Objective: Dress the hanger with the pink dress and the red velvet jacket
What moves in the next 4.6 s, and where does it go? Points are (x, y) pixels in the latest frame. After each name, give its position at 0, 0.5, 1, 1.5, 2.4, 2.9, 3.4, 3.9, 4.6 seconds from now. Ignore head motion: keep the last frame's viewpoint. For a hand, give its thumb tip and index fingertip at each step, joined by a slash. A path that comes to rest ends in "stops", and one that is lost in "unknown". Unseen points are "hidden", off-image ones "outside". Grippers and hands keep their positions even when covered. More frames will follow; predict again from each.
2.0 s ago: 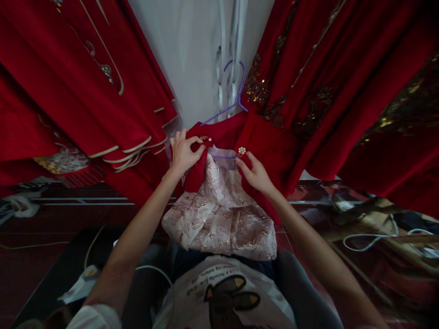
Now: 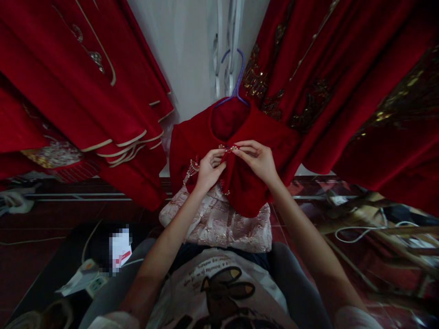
left hand: (225, 164)/(225, 152) (226, 154)/(226, 151) (227, 154)/(226, 153) (228, 154)/(230, 151) (214, 160)/(212, 154) (200, 163)/(193, 161) (197, 158)/(199, 159) (200, 164)/(199, 161) (208, 197)/(206, 190)
right hand: (236, 152)/(235, 146) (231, 148)/(230, 142) (230, 149)/(229, 140) (231, 153)/(231, 137) (261, 179)/(260, 163) (215, 165)/(210, 160) (206, 163)/(202, 159) (205, 160)/(204, 158) (221, 194)/(220, 185)

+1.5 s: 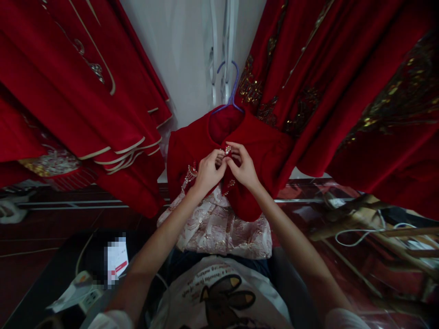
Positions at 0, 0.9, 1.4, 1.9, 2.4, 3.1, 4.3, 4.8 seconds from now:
left hand: (225, 160)/(227, 157) (211, 166)/(209, 160) (198, 169)/(191, 167) (195, 164)/(197, 165) (198, 170)/(197, 167) (206, 202)/(205, 196) (200, 190)/(202, 187) (200, 193)/(203, 191)
right hand: (228, 159)/(228, 143) (257, 185)/(256, 169) (213, 170)/(208, 166) (203, 169)/(199, 165) (203, 166)/(202, 164) (220, 199)/(218, 190) (217, 194)/(217, 189) (212, 204)/(213, 190)

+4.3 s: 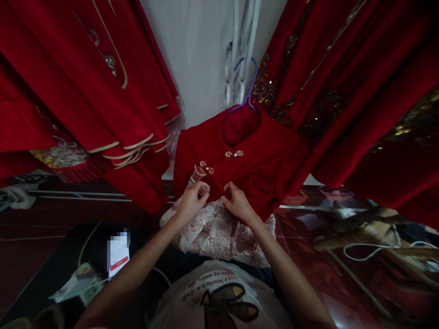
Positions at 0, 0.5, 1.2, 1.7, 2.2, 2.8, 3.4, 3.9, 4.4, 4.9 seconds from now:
left hand: (207, 192)/(209, 189) (207, 194)/(210, 193) (211, 200)/(208, 194) (213, 199)/(210, 198) (210, 199)/(211, 197) (203, 185)/(204, 182) (213, 197)/(210, 196) (213, 197)/(211, 198) (205, 171)/(208, 165) (211, 167)/(214, 167)
right hand: (225, 197)/(224, 192) (220, 208)/(221, 193) (216, 194)/(215, 190) (217, 194)/(215, 193) (217, 195)/(215, 194) (235, 182)/(233, 182) (222, 197)/(220, 193) (220, 199)/(217, 194) (228, 205)/(226, 197) (226, 207)/(225, 200)

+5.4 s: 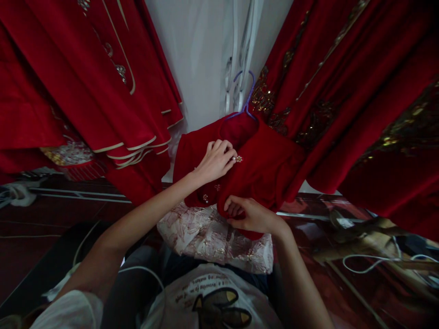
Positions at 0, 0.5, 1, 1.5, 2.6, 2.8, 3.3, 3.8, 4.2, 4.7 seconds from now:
pink brocade dress: (214, 238) (214, 238) (214, 238) (214, 238) (222, 208) (225, 206) (225, 208) (222, 214) stops
red velvet jacket: (237, 169) (238, 169) (235, 168) (235, 168) (246, 144) (246, 141) (271, 205) stops
left hand: (236, 161)/(236, 158) (238, 159)/(235, 158) (233, 156)/(232, 158) (235, 155)/(232, 155) (209, 152)/(195, 140) (206, 143)/(195, 135) (189, 133)/(191, 135) (198, 178)/(199, 176) (224, 165)/(223, 165) (217, 172)/(217, 171)
right hand: (231, 224)/(227, 215) (243, 224)/(238, 210) (245, 219)/(240, 207) (245, 220)/(240, 209) (273, 151)/(291, 145) (286, 145)/(296, 152) (305, 146)/(300, 145) (303, 186)/(297, 185) (313, 176)/(309, 175) (335, 175)/(333, 171)

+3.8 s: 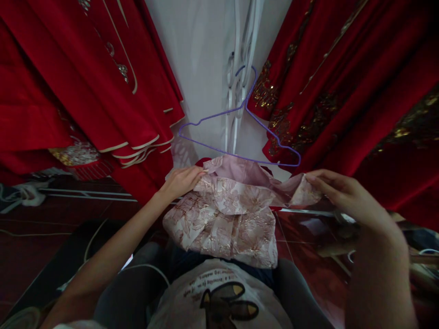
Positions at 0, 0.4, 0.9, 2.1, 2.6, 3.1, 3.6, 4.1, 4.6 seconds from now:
pink brocade dress: (226, 210) (228, 209) (229, 212) (227, 205) (229, 202) (228, 203) (230, 201) (232, 206) (230, 207)
red velvet jacket: (266, 171) (266, 171) (266, 171) (266, 171) (266, 171) (193, 179) (182, 148) (206, 155) (209, 155)
left hand: (202, 175)/(202, 174) (227, 162)/(226, 162) (221, 169)/(220, 168) (169, 151)/(172, 154) (199, 123)/(197, 128) (196, 183)/(194, 177) (183, 109)/(180, 112) (244, 159)/(240, 160) (216, 139)/(212, 141)
right hand: (308, 181)/(302, 180) (318, 171)/(313, 169) (340, 169)/(338, 165) (294, 132)/(292, 131) (288, 136)/(286, 139) (281, 136)/(280, 144) (286, 136)/(286, 143) (281, 137)/(288, 145) (247, 141)/(249, 143)

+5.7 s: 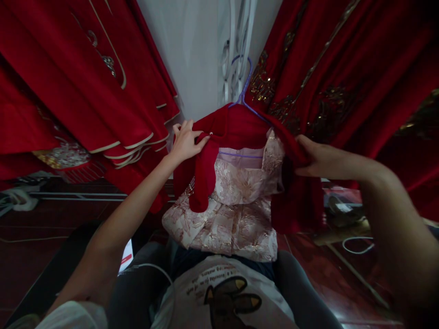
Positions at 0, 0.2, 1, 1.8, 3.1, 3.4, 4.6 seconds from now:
red velvet jacket: (237, 137) (236, 138) (237, 159) stops
left hand: (209, 138)/(204, 140) (212, 141)/(207, 144) (226, 173)/(230, 170) (235, 162)/(235, 155) (238, 162)/(240, 159) (233, 173)/(236, 161) (203, 180)/(202, 170)
right hand: (295, 172)/(295, 154) (270, 155)/(275, 146) (238, 164)/(241, 157) (245, 158)/(245, 149) (240, 159)/(240, 148) (230, 181)/(245, 150) (232, 187)/(229, 171)

